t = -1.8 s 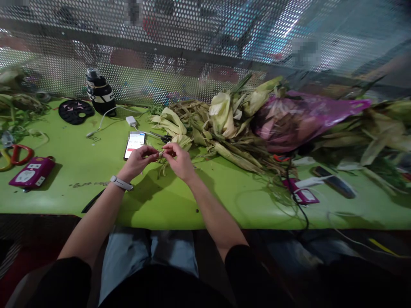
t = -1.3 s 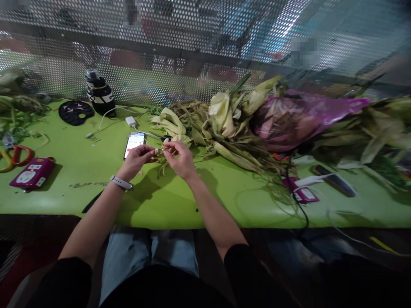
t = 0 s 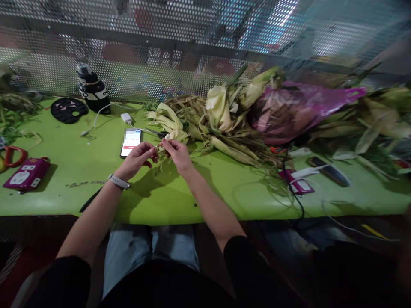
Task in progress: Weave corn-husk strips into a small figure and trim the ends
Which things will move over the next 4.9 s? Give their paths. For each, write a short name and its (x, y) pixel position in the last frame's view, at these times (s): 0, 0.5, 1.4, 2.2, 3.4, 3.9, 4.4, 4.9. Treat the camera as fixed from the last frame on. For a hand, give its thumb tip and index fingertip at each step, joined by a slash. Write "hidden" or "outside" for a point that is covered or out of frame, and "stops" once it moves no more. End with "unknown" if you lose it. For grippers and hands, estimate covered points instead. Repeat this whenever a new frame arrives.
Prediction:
small woven corn-husk figure: (160, 151) (156, 151) (158, 147) (156, 146) (153, 147) (154, 150) (158, 149) (153, 150)
right hand: (162, 140)/(159, 146) (159, 142)/(157, 147) (161, 142)/(164, 136) (161, 145)/(161, 145) (156, 150)/(156, 150) (156, 150)/(156, 149) (163, 143)/(165, 133) (155, 151)/(155, 150)

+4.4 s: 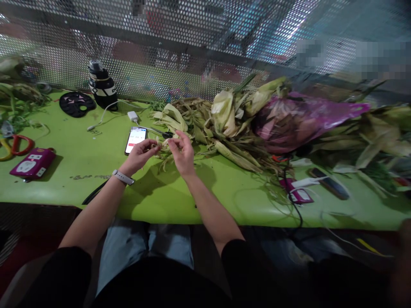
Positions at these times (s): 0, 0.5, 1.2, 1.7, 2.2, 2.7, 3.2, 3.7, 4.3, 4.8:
right hand: (169, 142)/(171, 133) (160, 149)/(161, 148) (160, 149)/(161, 150) (163, 148)/(164, 151) (162, 151)/(161, 150) (163, 149)/(163, 151) (163, 152)/(162, 155) (161, 149)/(166, 145) stops

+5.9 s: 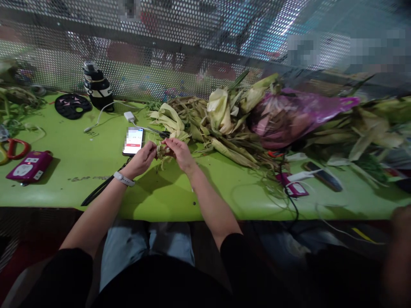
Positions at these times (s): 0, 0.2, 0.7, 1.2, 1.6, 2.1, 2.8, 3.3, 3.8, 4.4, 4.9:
small woven corn-husk figure: (161, 150) (161, 153) (163, 151) (162, 151) (163, 149) (160, 148) (161, 154) (160, 152) (158, 149) (152, 150) (162, 154)
left hand: (157, 151)/(156, 153) (160, 153)/(158, 155) (158, 148)/(157, 153) (158, 145)/(156, 155) (157, 145)/(156, 152) (156, 143)/(156, 149) (158, 146)/(157, 153) (157, 146)/(155, 153) (152, 142)/(152, 149) (147, 139)/(147, 145) (159, 147)/(156, 154)
right hand: (165, 141)/(163, 145) (160, 144)/(162, 149) (166, 139)/(167, 145) (165, 139)/(164, 145) (167, 137)/(166, 137) (164, 141)/(166, 133) (164, 141)/(158, 146) (161, 146)/(161, 146) (166, 141)/(169, 151) (154, 155)/(159, 161) (166, 140)/(168, 150)

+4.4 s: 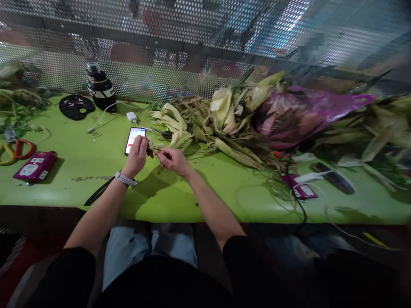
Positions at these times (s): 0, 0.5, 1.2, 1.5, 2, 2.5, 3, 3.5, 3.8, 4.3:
small woven corn-husk figure: (154, 150) (164, 155) (164, 157) (165, 155) (160, 150) stops
left hand: (149, 139)/(148, 145) (160, 148)/(158, 154) (164, 151)/(160, 157) (164, 150)/(160, 157) (155, 143)/(154, 150) (158, 146)/(158, 149) (160, 147)/(157, 153) (157, 147)/(158, 150) (160, 151)/(160, 153) (158, 150)/(161, 148)
right hand: (156, 155)/(161, 161) (168, 140)/(170, 150) (162, 144)/(168, 153) (166, 140)/(170, 152) (162, 143)/(165, 154) (167, 140)/(173, 151) (163, 143)/(165, 149) (165, 144)/(163, 144) (162, 145)/(164, 146) (161, 144)/(164, 147)

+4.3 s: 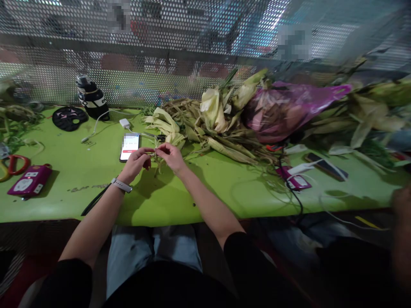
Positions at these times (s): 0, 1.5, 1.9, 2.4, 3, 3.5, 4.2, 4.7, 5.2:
left hand: (151, 155)/(155, 153) (145, 146)/(148, 154) (152, 150)/(150, 157) (153, 153)/(152, 158) (153, 152)/(153, 162) (156, 157)/(157, 158) (155, 159)/(154, 163) (147, 149)/(148, 149) (152, 153)/(142, 143)
right hand: (154, 150)/(158, 151) (160, 144)/(162, 146) (154, 152)/(154, 143) (156, 155)/(155, 157) (158, 148)/(159, 150) (158, 152)/(159, 153) (158, 158)/(160, 159) (155, 151)/(155, 151) (155, 149)/(155, 149)

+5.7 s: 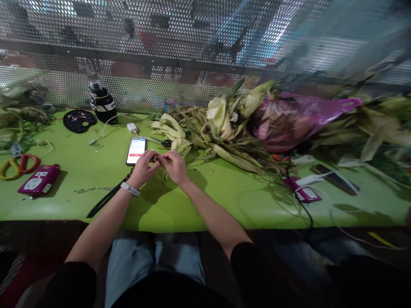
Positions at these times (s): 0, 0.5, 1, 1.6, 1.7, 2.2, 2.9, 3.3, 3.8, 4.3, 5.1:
left hand: (159, 161)/(160, 159) (160, 163)/(159, 159) (159, 156)/(156, 159) (163, 161)/(162, 159) (164, 162)/(164, 160) (165, 166)/(164, 166) (159, 155)/(159, 159) (162, 157)/(164, 164) (162, 156)/(162, 159) (161, 155)/(160, 159) (168, 165)/(165, 161)
right hand: (159, 157)/(160, 159) (162, 154)/(163, 157) (167, 154)/(166, 152) (163, 154)/(165, 156) (162, 155)/(165, 156) (161, 157)/(163, 157) (164, 152)/(168, 161) (162, 153)/(167, 162) (171, 145)/(169, 161) (163, 151)/(167, 162) unknown

